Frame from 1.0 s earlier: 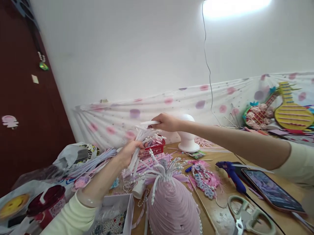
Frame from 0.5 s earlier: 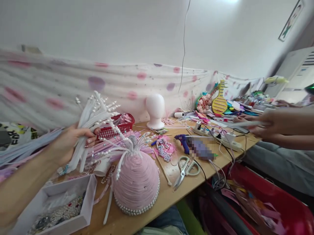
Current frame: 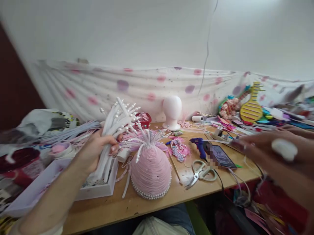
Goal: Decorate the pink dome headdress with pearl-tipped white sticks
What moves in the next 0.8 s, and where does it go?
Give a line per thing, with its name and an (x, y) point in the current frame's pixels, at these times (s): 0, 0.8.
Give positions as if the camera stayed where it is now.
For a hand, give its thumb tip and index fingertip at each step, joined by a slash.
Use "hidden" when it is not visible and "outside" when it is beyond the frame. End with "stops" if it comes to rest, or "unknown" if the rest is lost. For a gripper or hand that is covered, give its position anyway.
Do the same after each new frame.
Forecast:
bundle of pearl-tipped white sticks: (112, 131) (87, 148)
left hand: (119, 143)/(118, 136) (93, 155)/(94, 146)

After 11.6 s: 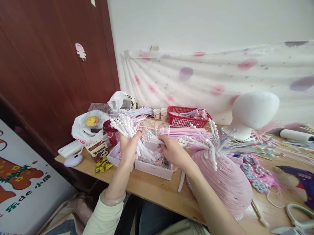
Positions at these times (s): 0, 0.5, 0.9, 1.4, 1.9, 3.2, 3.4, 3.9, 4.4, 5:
bundle of pearl-tipped white sticks: (132, 137) (135, 138) (137, 133) (125, 130) (123, 144) (147, 147) stops
right hand: (162, 146)/(156, 142) (151, 145)/(150, 148) (152, 149)/(148, 147) (157, 151)/(154, 153) (156, 150)/(156, 151) (156, 159)/(153, 158) (159, 160)/(156, 162) (154, 145)/(153, 152) (165, 160)/(163, 167) (163, 145)/(158, 142)

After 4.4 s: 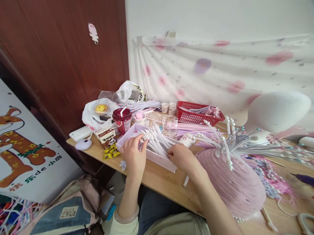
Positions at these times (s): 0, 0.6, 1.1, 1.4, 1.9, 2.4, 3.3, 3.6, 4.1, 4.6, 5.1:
folded pearl-tipped white stick: hidden (167, 127) (172, 128) (176, 129) (175, 129) (195, 113) (201, 185) (211, 184) (201, 171) (210, 178) (225, 184)
left hand: (145, 141)/(144, 137) (148, 150)/(152, 145) (151, 149)/(154, 145) (151, 149)/(154, 146) (163, 147)/(169, 146) (160, 144)/(165, 144) (223, 180)/(207, 176) (242, 199)/(229, 190) (229, 180)/(221, 184) (233, 189)/(222, 188) (247, 198)/(231, 181)
right hand: (173, 155)/(170, 161) (172, 140)/(167, 136) (165, 148)/(166, 147) (176, 134)/(175, 137) (176, 137)/(175, 139) (199, 129)/(197, 126) (225, 206)/(219, 196) (236, 208)/(222, 213) (228, 198)/(222, 206) (243, 209)/(236, 223) (247, 219)/outside

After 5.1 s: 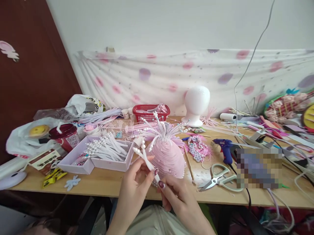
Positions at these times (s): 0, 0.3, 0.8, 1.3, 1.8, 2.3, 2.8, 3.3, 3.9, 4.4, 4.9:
folded pearl-tipped white stick: (148, 162) (158, 157) (161, 161) (153, 164) (149, 163) (149, 162) (157, 152) (173, 153) (184, 162) (190, 158) (192, 158)
left hand: (154, 166)/(153, 158) (163, 160)/(163, 156) (161, 157)/(155, 145) (153, 162)/(145, 152) (140, 152)/(139, 147) (149, 157)/(151, 149) (167, 156)/(168, 154) (175, 155)/(178, 157) (184, 159)/(187, 167) (189, 158)/(189, 164) (191, 160)/(189, 163)
right hand: (159, 181)/(161, 199) (167, 179)/(168, 196) (170, 186)/(174, 201) (169, 189)/(174, 206) (161, 192)/(163, 205) (162, 185)/(163, 200) (164, 171)/(162, 180) (172, 162)/(170, 174) (183, 165)/(182, 178) (187, 166)/(187, 179) (190, 169)/(189, 181)

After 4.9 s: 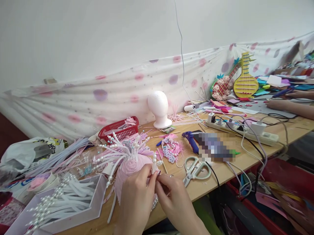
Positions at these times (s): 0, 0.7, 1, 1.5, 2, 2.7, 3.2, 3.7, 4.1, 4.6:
folded pearl-tipped white stick: (156, 167) (158, 186) (157, 181) (153, 179) (153, 160) (141, 142) (141, 144) (141, 146) (145, 146) (146, 151)
left hand: (154, 171)/(154, 175) (153, 181)/(157, 185) (155, 180)/(157, 185) (153, 170)/(156, 174) (151, 166)/(155, 163) (135, 172)/(136, 162) (142, 174)/(141, 160) (145, 172)/(144, 158) stops
right hand: (155, 180)/(158, 195) (159, 189)/(165, 203) (157, 187)/(166, 202) (154, 182)/(159, 196) (151, 152)/(156, 160) (143, 143)/(142, 146) (143, 143)/(142, 146) (140, 146)/(141, 147) (143, 147)/(142, 148) (143, 150)/(142, 152)

